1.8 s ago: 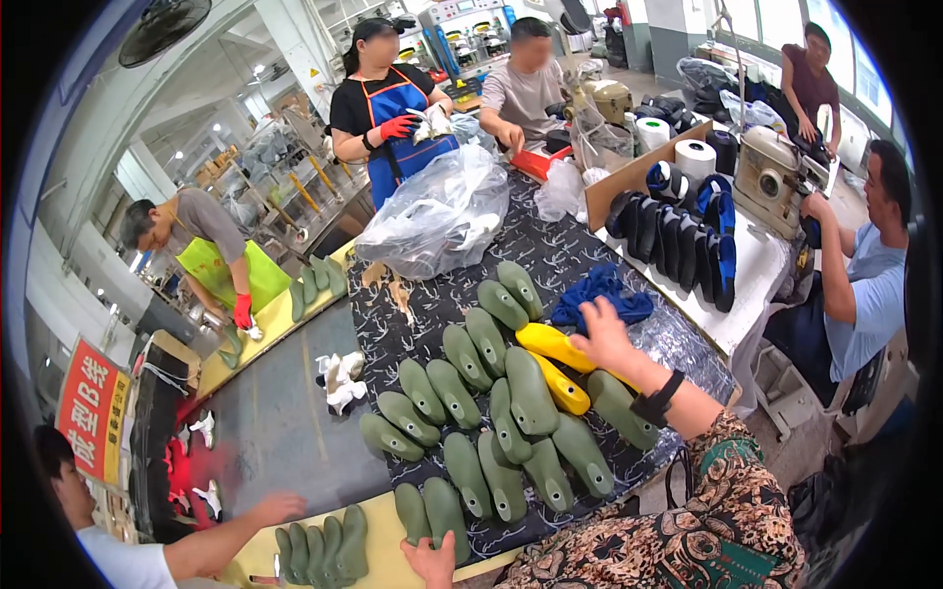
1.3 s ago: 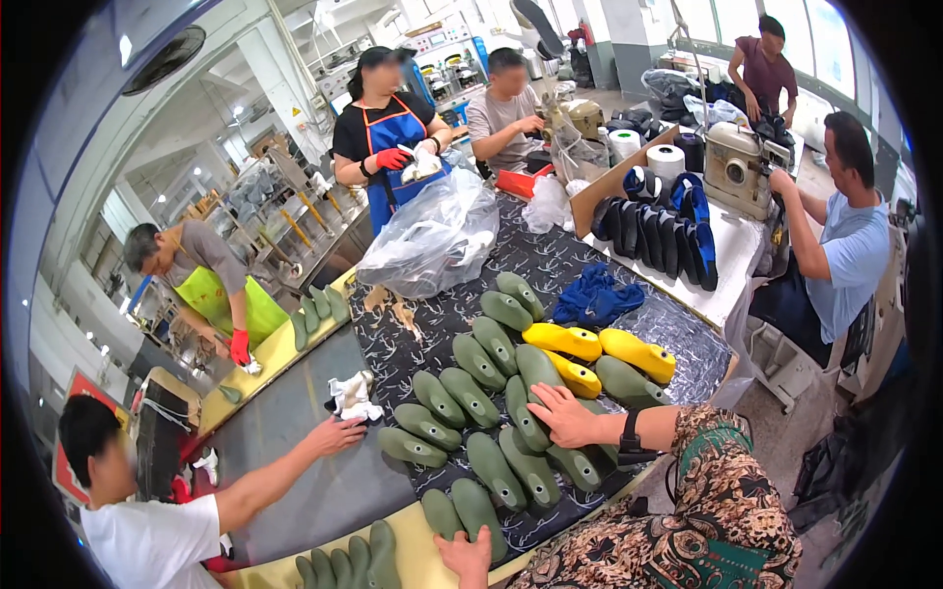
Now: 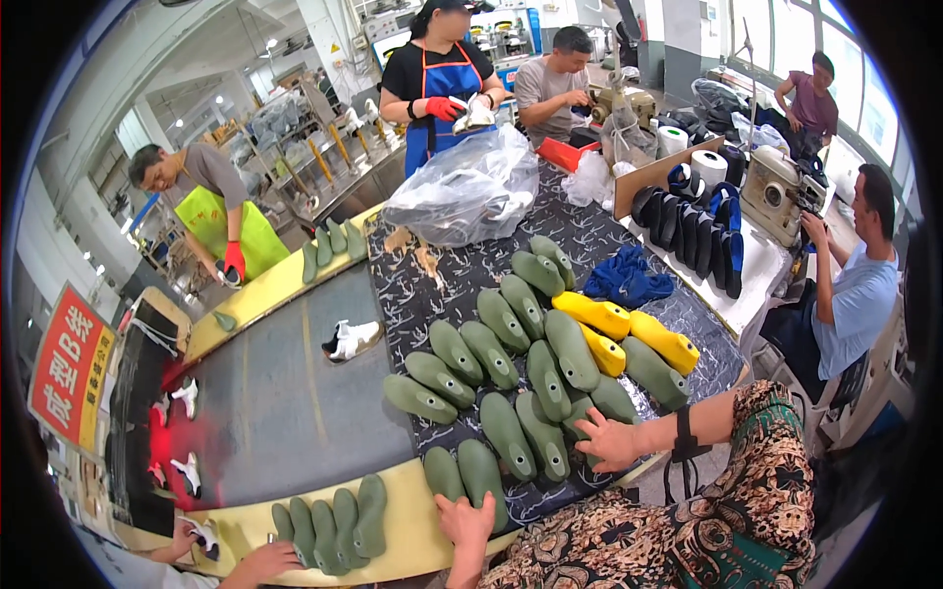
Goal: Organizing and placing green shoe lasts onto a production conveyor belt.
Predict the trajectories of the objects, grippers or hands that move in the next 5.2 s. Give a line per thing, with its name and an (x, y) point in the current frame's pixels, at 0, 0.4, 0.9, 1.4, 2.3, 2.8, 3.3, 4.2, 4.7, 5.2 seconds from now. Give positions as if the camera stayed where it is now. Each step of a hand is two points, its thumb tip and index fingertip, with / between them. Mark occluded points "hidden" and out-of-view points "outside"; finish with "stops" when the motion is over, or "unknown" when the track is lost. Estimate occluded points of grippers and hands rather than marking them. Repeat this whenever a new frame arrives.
green shoe last: (443, 476) (443, 476) (443, 476) (444, 485) (406, 501) (412, 507) (412, 507) (401, 505) (380, 513) (380, 513)
green shoe last: (482, 482) (482, 482) (482, 482) (482, 482) (499, 481) (502, 470) (501, 470) (503, 475) (515, 473) (507, 479)
left hand: (487, 495)/(464, 505) (484, 498)/(461, 507) (485, 486)/(464, 495) (473, 505)/(448, 490) (425, 524)/(400, 513) (526, 506)/(490, 490) (520, 505)/(483, 490) (438, 525)/(407, 521) (386, 508)/(370, 512) (325, 547)/(319, 551)
right hand: (597, 468)/(578, 445) (593, 470)/(577, 449) (609, 466)/(587, 444) (510, 466)/(489, 445) (481, 475)/(468, 433) (474, 472)/(472, 428) (469, 470)/(466, 429) (469, 466)/(467, 424) (482, 460)/(481, 424) (472, 468)/(470, 429)

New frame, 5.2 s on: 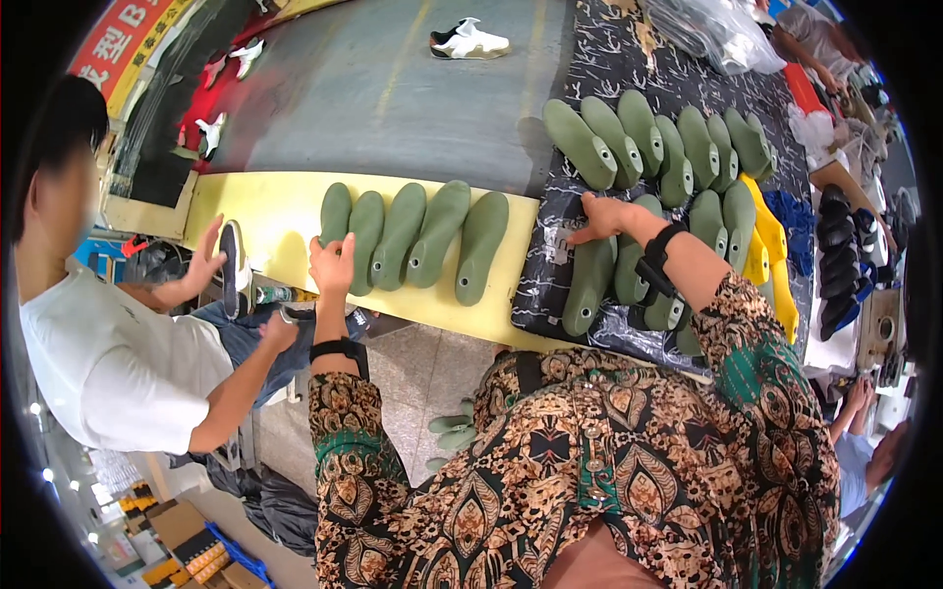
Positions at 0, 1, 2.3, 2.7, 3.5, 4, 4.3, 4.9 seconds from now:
green shoe last: (589, 280) (592, 282) (566, 17) (500, 6) stops
green shoe last: (579, 143) (579, 143) (579, 143) (579, 143) (496, 242) (502, 254) (494, 267) (489, 256)
green shoe last: (611, 140) (611, 140) (611, 140) (615, 139) (601, 71) (585, 4) (548, 24) (542, 14)
left hand: (352, 240)/(339, 242) (493, 275)/(459, 249) (544, 262)/(522, 237) (611, 180)/(594, 154) (495, 292)/(484, 253) (508, 306)/(491, 272) (503, 313)/(485, 280) (497, 298)/(474, 269)
right hand: (572, 243)/(589, 205) (573, 245)/(599, 231) (571, 43)/(567, 38) (592, 134)/(593, 118) (625, 82)/(628, 92) (600, 26)/(613, 29) (579, 35)/(582, 39) (504, 142)/(494, 137)

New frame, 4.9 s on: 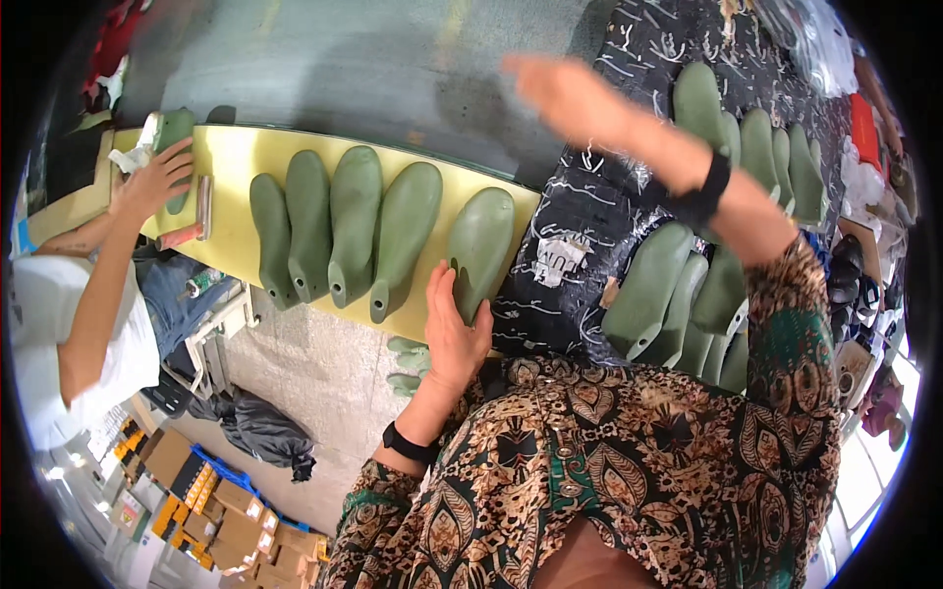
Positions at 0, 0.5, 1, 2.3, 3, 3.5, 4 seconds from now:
green shoe last: (479, 250) (499, 224) (482, 250) (468, 246) stops
green shoe last: (698, 110) (698, 110) (698, 110) (547, 181) (522, 244) (517, 260) (522, 239)
green shoe last: (729, 147) (729, 147) (720, 161) (586, 277) outside outside hidden
left hand: (482, 302)/(458, 268) (493, 278)/(469, 256) (545, 258)/(532, 226) (584, 242)/(563, 202) (512, 307)/(520, 275) (500, 331)/(512, 297) (506, 303)/(512, 272)
right hand: (523, 86)/(508, 71) (574, 200)/(566, 150) (693, 130)/(723, 116) (594, 240)/(600, 185) (720, 22)/(720, 21) outside (698, 133)/(695, 130)

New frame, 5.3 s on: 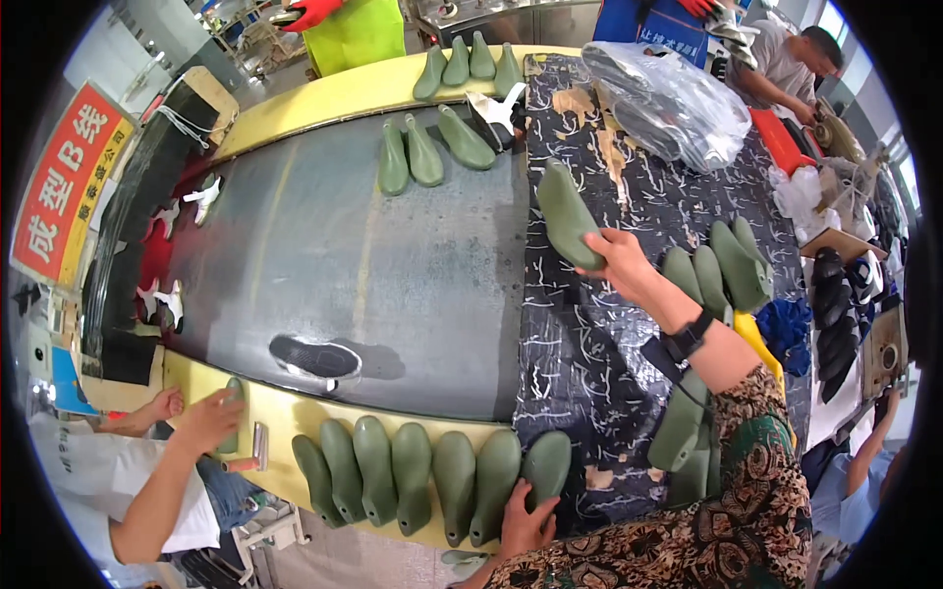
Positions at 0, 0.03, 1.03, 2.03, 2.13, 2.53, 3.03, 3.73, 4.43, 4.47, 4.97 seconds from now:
green shoe last: (567, 216) (559, 214) (492, 187) (491, 175) (491, 175) (491, 175) (509, 178) (476, 126) (437, 142) stops
green shoe last: (681, 277) (681, 277) (681, 277) (681, 277) (681, 277) (681, 277) (681, 277) (681, 277) (681, 277) (681, 277) (670, 295)
green shoe last: (710, 280) (710, 280) (710, 280) (710, 280) (710, 280) (710, 280) (710, 280) (710, 280) (710, 280) (710, 280) (698, 295)
left hand: (551, 517)/(557, 498) (552, 517)/(558, 499) (553, 521)/(546, 507) (546, 526)/(548, 504) (545, 525)/(542, 495) (495, 192)/(472, 212) (496, 215)/(487, 213) (464, 167)/(457, 136) (456, 202)/(454, 180) (471, 209)/(470, 187) (684, 308)/(668, 277)
right hand: (586, 234)/(579, 240) (576, 227)/(570, 235) (485, 205)/(489, 200) (557, 315)/(558, 308) (608, 309)/(612, 296) (613, 363)/(619, 331) (613, 360)/(619, 328) (618, 361)/(624, 329) (607, 357)/(609, 326) (609, 354)/(612, 325) (675, 287)/(687, 274)

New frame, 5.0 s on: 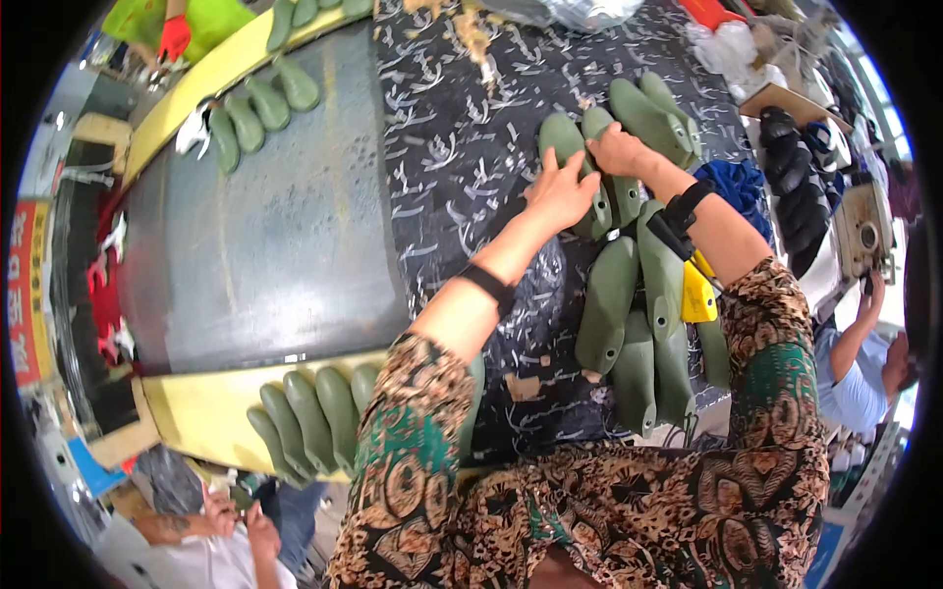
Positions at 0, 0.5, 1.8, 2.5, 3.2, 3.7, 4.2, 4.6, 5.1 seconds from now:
green shoe last: (572, 169) (453, 255) (445, 273) (446, 280) stops
green shoe last: (613, 165) (494, 219) (277, 96) stops
green shoe last: (648, 121) (648, 121) (648, 121) (553, 129) (486, 229) (485, 237) stops
green shoe last: (670, 106) (670, 106) (670, 106) (595, 124) (393, 61) (313, 76) stops
yellow shoe last: (684, 208) (684, 208) (684, 208) (684, 208) (684, 208) (684, 208) (686, 221) (689, 218) (521, 16)
left hand: (590, 182)/(566, 150) (478, 280)/(463, 242) (473, 331)/(451, 283) (614, 164)/(576, 132) (525, 343)/(510, 275) (507, 343)/(497, 276) (676, 347)/(664, 296) (662, 324)/(654, 270) (587, 386)/(574, 331)
right hand: (585, 160)/(600, 144) (471, 192)/(489, 156) (336, 120)/(341, 122) (568, 107)/(592, 114) (418, 39)/(420, 46) (353, 169)/(359, 179) (659, 191)/(659, 162) (663, 182)/(669, 173) (570, 41)/(568, 37)

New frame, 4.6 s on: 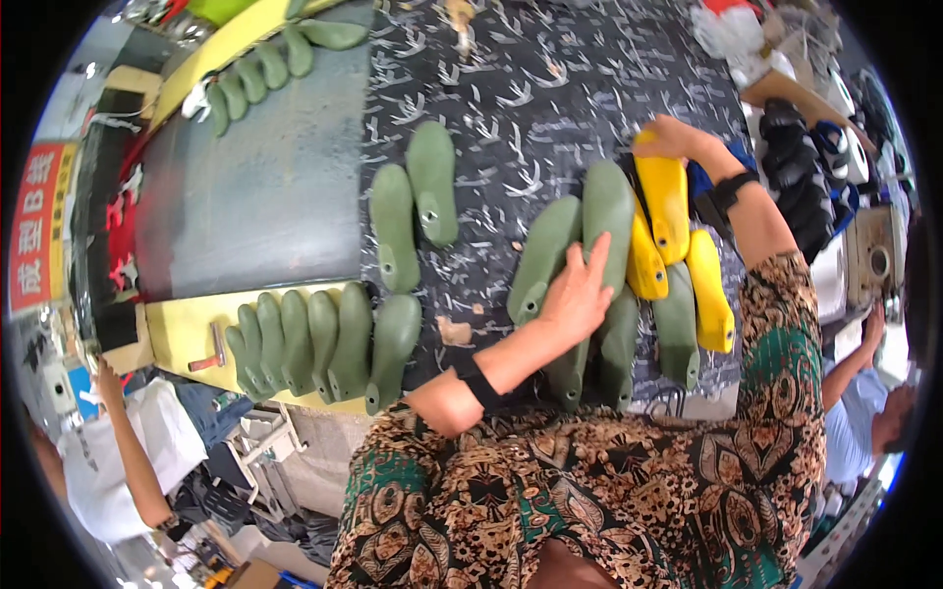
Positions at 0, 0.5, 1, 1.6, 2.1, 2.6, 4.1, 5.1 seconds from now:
yellow shoe last: (662, 194) outside (336, 30) (313, 25) stops
green shoe last: (607, 224) (607, 224) (606, 228) (606, 233) (493, 58) (348, 7) (316, 22) hidden
green shoe last: (544, 259) (544, 259) (544, 259) (552, 239) (499, 260) (482, 259) stops
green shoe last: (569, 368) (569, 368) (569, 368) (569, 368) (569, 368) hidden (504, 318) (489, 278)
green shoe last: (617, 349) (617, 349) (617, 349) (617, 349) (617, 349) hidden (558, 349) (342, 24)
left hand: (607, 294)/(602, 235) (498, 332)/(490, 274) (378, 323)/(372, 284) (546, 302)/(562, 266) (495, 338)/(484, 294) (347, 319)/(348, 272) (515, 378)/(511, 335) (402, 310)/(405, 275)
right hand: (634, 152)/(648, 148) (522, 7)/(529, 5) (346, 51)/(350, 57) (598, 193)/(615, 169) (558, 27)/(581, 27) (388, 5)/(392, 9) (560, 294)/(580, 283) (364, 98)/(364, 105)

